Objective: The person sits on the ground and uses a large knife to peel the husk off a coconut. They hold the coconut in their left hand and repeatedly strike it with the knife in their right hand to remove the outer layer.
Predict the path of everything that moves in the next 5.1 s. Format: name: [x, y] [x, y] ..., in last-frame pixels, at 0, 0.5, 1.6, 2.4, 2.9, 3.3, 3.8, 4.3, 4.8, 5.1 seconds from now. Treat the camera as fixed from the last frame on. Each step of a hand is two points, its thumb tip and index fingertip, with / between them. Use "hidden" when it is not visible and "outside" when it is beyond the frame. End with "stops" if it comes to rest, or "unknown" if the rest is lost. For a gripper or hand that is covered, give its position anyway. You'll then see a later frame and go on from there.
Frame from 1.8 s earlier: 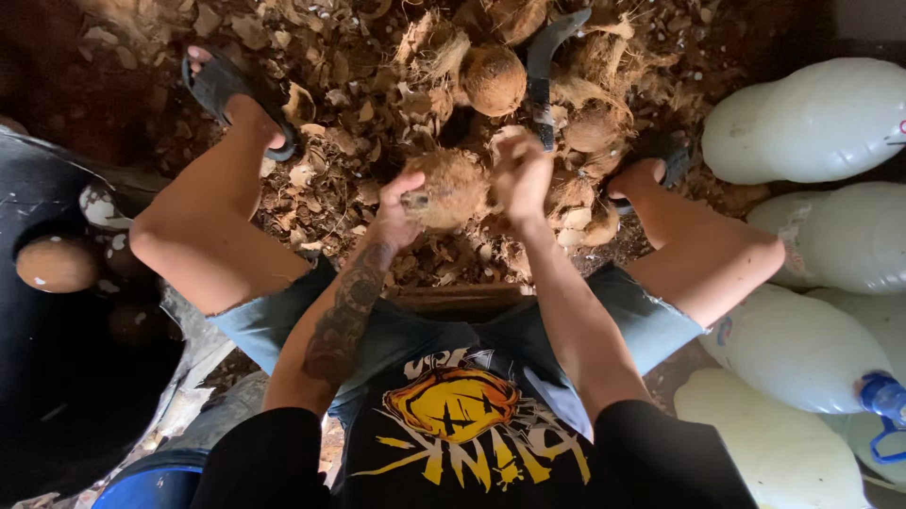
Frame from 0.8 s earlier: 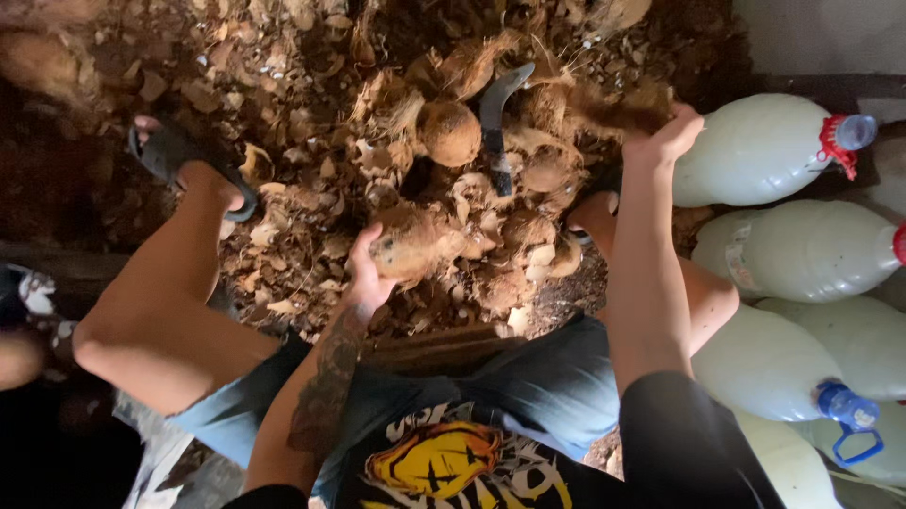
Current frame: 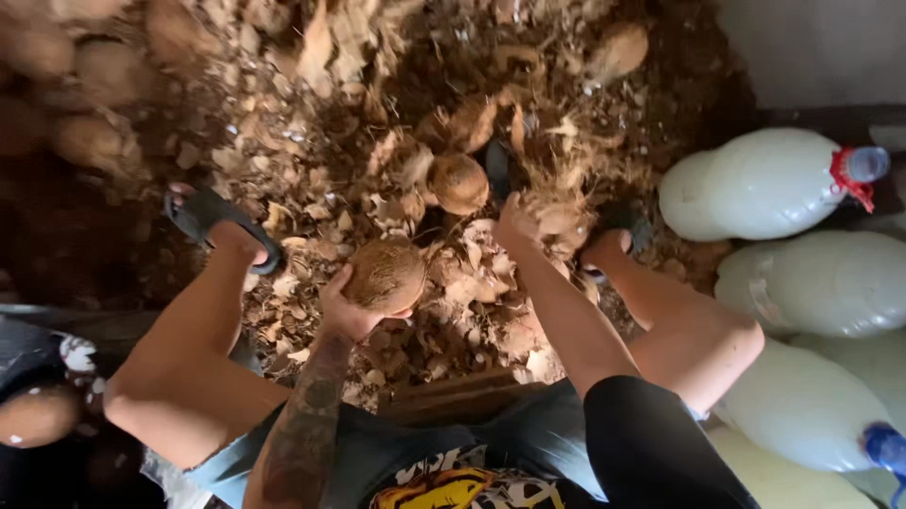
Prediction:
brown coconut: [386, 276] [359, 278] [370, 282] [376, 283] [379, 281] [374, 279] [380, 285] stops
large curved knife with black handle: [498, 177] [505, 197] [461, 356] [463, 340] [451, 366] [440, 334] [427, 345] [428, 340] [431, 335] [451, 340]
left hand: [351, 267]/[384, 261] [318, 259]/[342, 245] [334, 265]/[359, 251] [340, 272]/[365, 263] [344, 267]/[370, 259] [337, 263]/[358, 255] [352, 270]/[373, 266] [342, 265]/[369, 256] stops
right hand: [489, 234]/[516, 195] [500, 247]/[498, 243] [439, 384]/[438, 381] [444, 407]/[444, 411] [446, 407]/[443, 407] [439, 406]/[444, 402] [437, 405]/[447, 411] [432, 410]/[442, 406] [438, 406]/[442, 383] [436, 390]/[434, 374]

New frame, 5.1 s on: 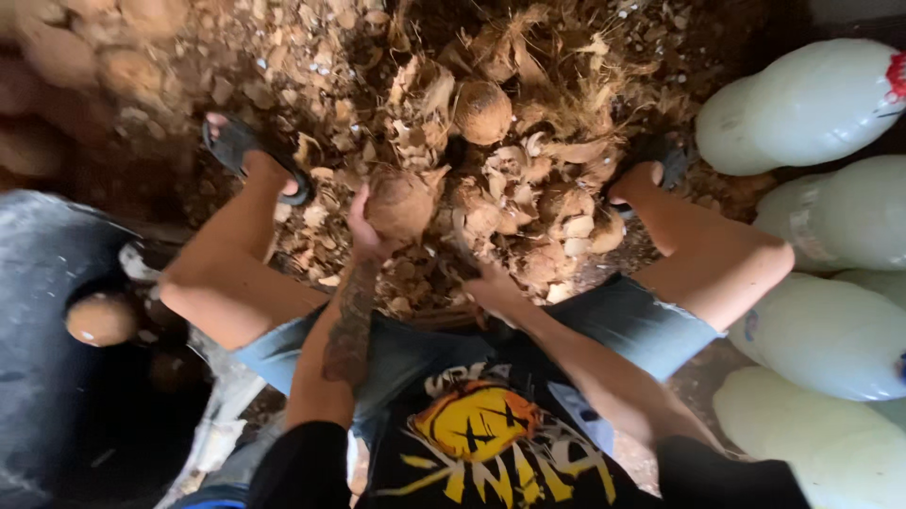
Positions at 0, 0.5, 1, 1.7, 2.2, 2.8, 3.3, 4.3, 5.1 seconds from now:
large curved knife with black handle: [466, 254] [432, 248] [469, 268] [462, 256] [478, 269] [481, 265] [443, 233] [516, 290] [457, 223]
left hand: [366, 181]/[392, 176] [372, 191]/[392, 191] [363, 188]/[388, 180] [359, 179]/[385, 177] [393, 201]/[365, 182] [348, 184]/[377, 177] [361, 190]/[392, 183] [372, 184]/[394, 185] [371, 184]/[393, 183]
right hand: [451, 301]/[450, 289] [452, 307]/[454, 300] [469, 307]/[468, 309] [455, 309]/[467, 318] [470, 311]/[459, 306] [472, 291]/[478, 300] [473, 301]/[467, 287] [471, 312]/[472, 303] [479, 301]/[475, 289]

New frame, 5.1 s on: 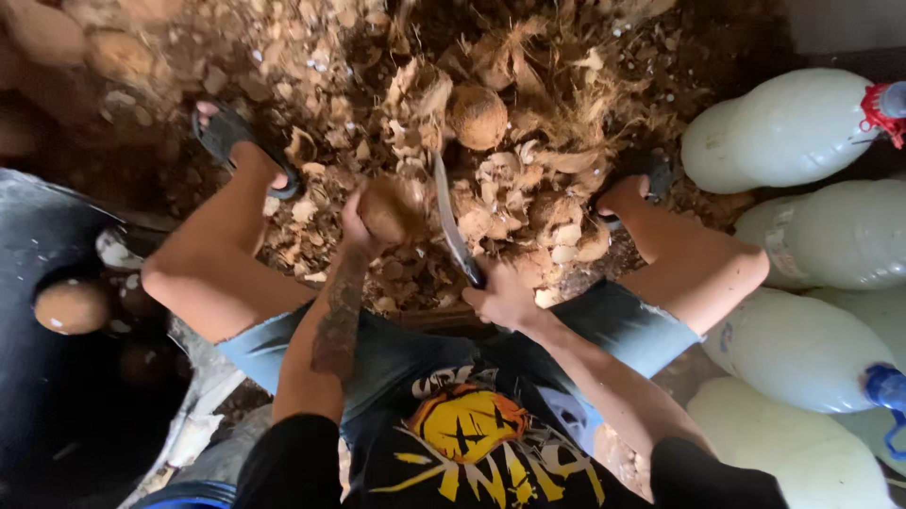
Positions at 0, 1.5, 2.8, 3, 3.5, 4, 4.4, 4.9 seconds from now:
brown coconut: [392, 209] [404, 207] [407, 194] [395, 197] [390, 202] [390, 212] stops
large curved knife with black handle: [452, 226] [432, 247] [444, 251] [480, 242] [470, 215] [452, 248] [504, 331] [522, 278]
left hand: [368, 184]/[389, 185] [389, 185]/[389, 184] [395, 204]/[392, 167] [387, 200]/[389, 163] [354, 188]/[390, 175] [360, 184]/[392, 171] [361, 174]/[376, 168] [374, 187]/[397, 183]
right hand: [471, 304]/[467, 293] [448, 313]/[450, 299] [438, 326]/[449, 339] [456, 352]/[463, 350] [479, 295]/[483, 298] [475, 313]/[474, 311] [481, 309]/[475, 301] [480, 314]/[482, 312]

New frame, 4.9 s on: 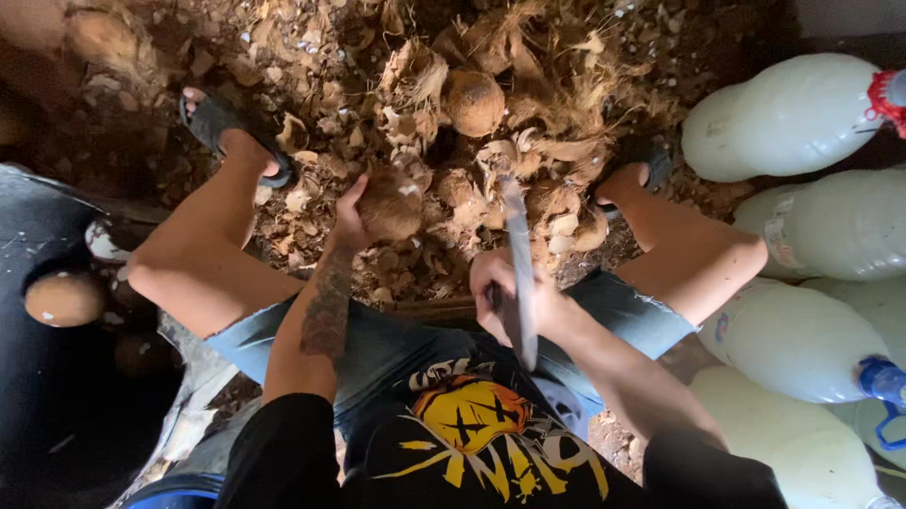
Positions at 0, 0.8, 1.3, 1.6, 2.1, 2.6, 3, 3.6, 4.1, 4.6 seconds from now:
brown coconut: [389, 205] [387, 200] [383, 197] [395, 202] [390, 201] [394, 225] [394, 227] [382, 206] [369, 186] [392, 208]
large curved knife with black handle: [520, 271] [436, 238] [438, 235] [460, 229] [443, 226] [442, 251] [452, 244] [499, 238] [439, 218] [447, 249]
left hand: [368, 177]/[391, 173] [351, 172]/[384, 165] [350, 172]/[387, 172] [363, 171]/[393, 173] [371, 171]/[396, 175] [383, 243]/[410, 194] [374, 215]/[399, 186] [354, 176]/[381, 176] [369, 210]/[347, 156] [351, 173]/[379, 164]
right hand: [477, 308]/[478, 306] [443, 304]/[447, 296] [451, 293]/[448, 275] [469, 303]/[473, 304] [471, 305]/[479, 310] [488, 317]/[497, 316] [490, 306]/[495, 302] [462, 321]/[466, 328] [450, 293]/[453, 298] [454, 304]/[456, 311]

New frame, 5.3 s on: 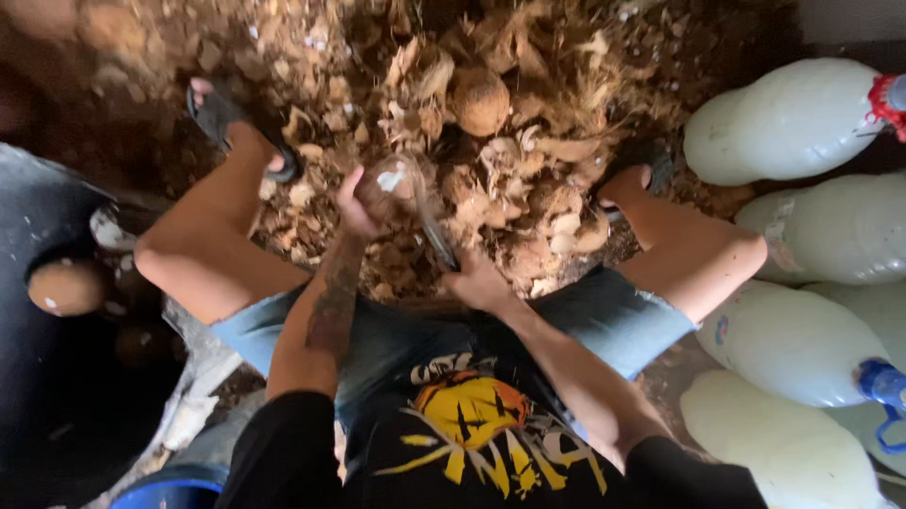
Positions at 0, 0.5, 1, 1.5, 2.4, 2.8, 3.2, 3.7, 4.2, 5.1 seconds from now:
large curved knife with black handle: [433, 229] [510, 247] [480, 234] [465, 209] [482, 248] [490, 225] [447, 212] [459, 245] [457, 239] [553, 245]
left hand: [363, 165]/[386, 165] [356, 166]/[378, 166] [358, 167]/[390, 165] [353, 162]/[389, 160] [356, 163]/[380, 164] [343, 166]/[372, 160] [354, 174]/[344, 155] [358, 167]/[379, 160] [337, 166]/[358, 160] [379, 174]/[389, 175]
right hand: [447, 291]/[457, 294] [445, 281]/[465, 293] [448, 315]/[459, 324] [465, 279]/[465, 282] [445, 289]/[446, 279] [463, 286]/[466, 292] [448, 289]/[458, 282] [460, 297]/[464, 304] [461, 281]/[471, 280] [469, 298]/[469, 311]

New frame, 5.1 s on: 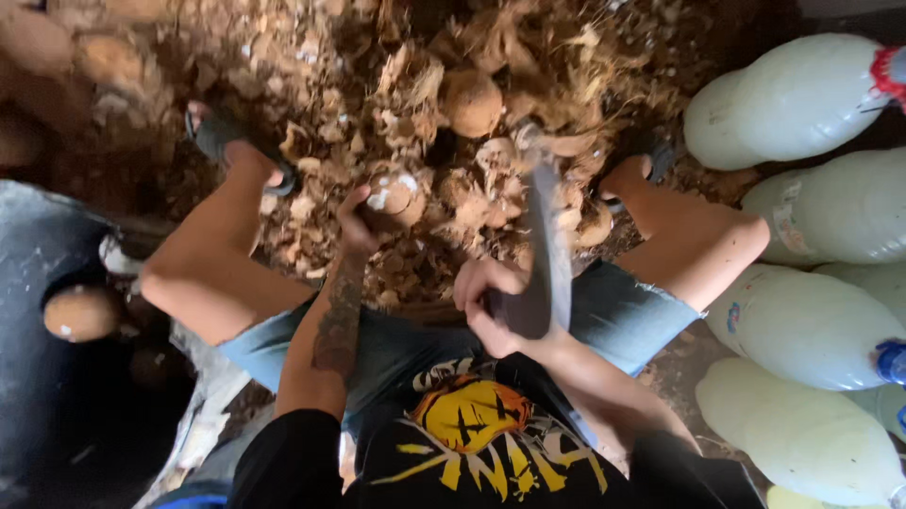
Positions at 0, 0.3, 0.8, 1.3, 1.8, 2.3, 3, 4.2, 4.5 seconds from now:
large curved knife with black handle: [545, 247] [440, 246] [438, 235] [451, 239] [434, 247] [492, 250] [440, 258] [518, 234] [454, 247]
left hand: [371, 186]/[382, 186] [357, 171]/[373, 170] [358, 183]/[367, 180] [372, 181]/[387, 181] [386, 182]/[384, 166] [372, 187]/[393, 184] [384, 195]/[397, 174] [365, 180]/[382, 179] [359, 183]/[372, 187]
right hand: [464, 305]/[465, 319] [451, 301]/[451, 299] [447, 292]/[454, 285] [462, 295]/[463, 291] [446, 311]/[440, 305] [467, 345]/[446, 330] [443, 319]/[447, 326] [481, 299]/[475, 254] [473, 295]/[479, 296]

